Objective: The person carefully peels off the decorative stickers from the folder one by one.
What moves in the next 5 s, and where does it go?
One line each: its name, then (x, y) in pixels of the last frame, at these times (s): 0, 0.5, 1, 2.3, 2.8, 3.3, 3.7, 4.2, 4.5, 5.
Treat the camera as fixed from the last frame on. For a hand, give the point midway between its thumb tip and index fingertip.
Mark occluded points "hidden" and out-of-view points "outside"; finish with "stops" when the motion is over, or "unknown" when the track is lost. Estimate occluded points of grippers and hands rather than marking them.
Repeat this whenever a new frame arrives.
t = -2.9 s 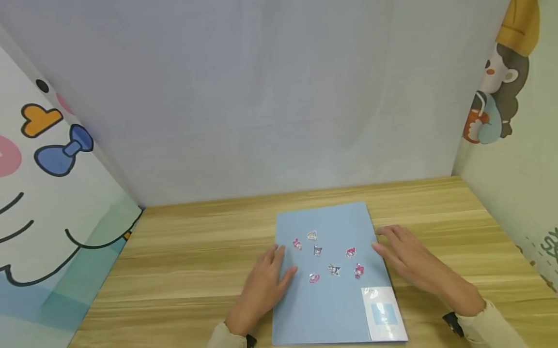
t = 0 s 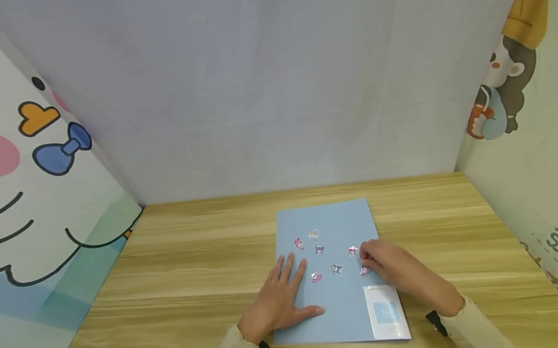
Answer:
magenta and white cartoon sticker: (364, 270) (378, 257) (397, 248) (407, 250) hidden hidden hidden hidden hidden (410, 249)
right hand: (355, 258) (368, 248) (388, 239) (394, 244) (396, 246) (388, 243) (377, 238) (356, 236) (352, 240) (346, 246)

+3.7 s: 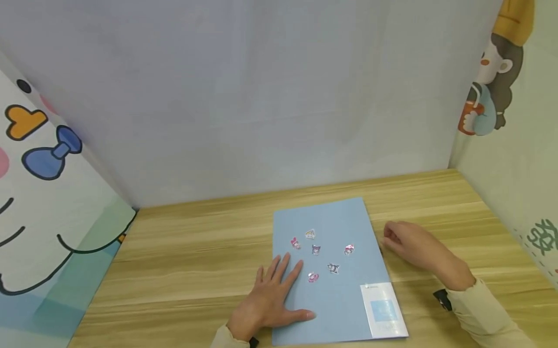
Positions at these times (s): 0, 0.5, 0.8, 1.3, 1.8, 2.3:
right hand: (373, 236) (353, 235) (348, 238) (343, 245) stops

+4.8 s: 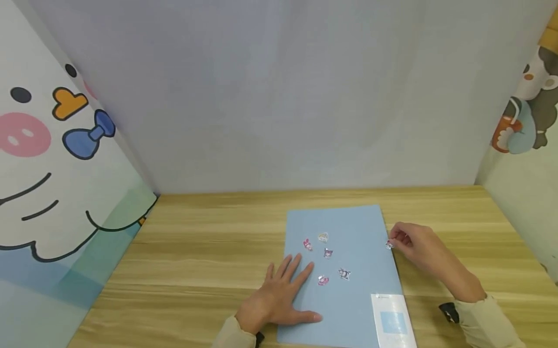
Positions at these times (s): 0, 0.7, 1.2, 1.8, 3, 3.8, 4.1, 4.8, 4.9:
pink-hooded bunny sticker: (391, 244) (403, 245) (408, 248) (406, 250) hidden (408, 248) stops
right hand: (380, 238) (393, 239) (396, 242) (394, 244) (378, 237) (348, 254) (337, 265) (334, 270) (334, 269)

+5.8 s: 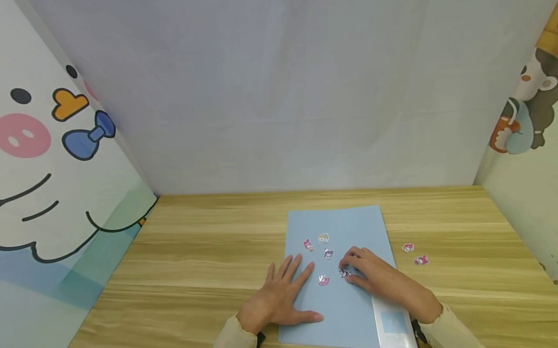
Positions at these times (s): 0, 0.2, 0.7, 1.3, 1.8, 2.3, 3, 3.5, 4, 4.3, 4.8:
dark purple and white cartoon sticker: (344, 274) (344, 274) (345, 274) (344, 274) (345, 273) (345, 275) (356, 264) (374, 251) (396, 241) (411, 238) (424, 243)
right hand: (336, 268) (336, 269) (338, 269) (336, 269) (337, 269) (337, 267) (348, 256) (364, 245) (386, 234) (399, 232) (412, 235)

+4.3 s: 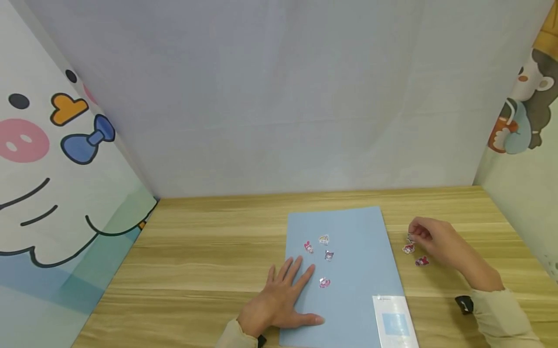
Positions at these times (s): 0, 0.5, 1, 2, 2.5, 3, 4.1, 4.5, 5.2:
dark purple and white cartoon sticker: (411, 239) (424, 243) (425, 244) hidden hidden (426, 243) stops
right hand: (399, 233) (412, 236) (411, 236) (391, 236) (370, 239) (354, 246) (330, 272) (324, 276) (319, 280)

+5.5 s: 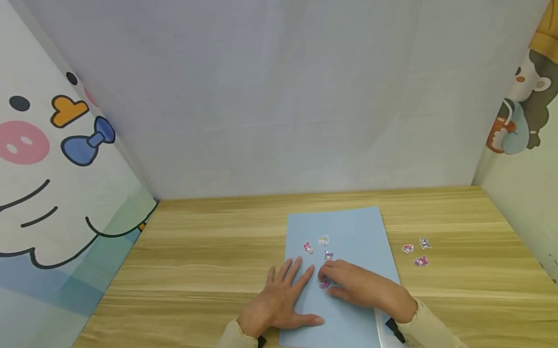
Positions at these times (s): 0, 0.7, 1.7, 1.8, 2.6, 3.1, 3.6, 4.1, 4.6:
light pink cartoon sticker: (324, 283) (323, 284) (348, 269) (352, 267) (375, 247) (394, 239) (402, 237) stops
right hand: (319, 280) (316, 281) (337, 261) (340, 259) (365, 241) (383, 233) (392, 231) stops

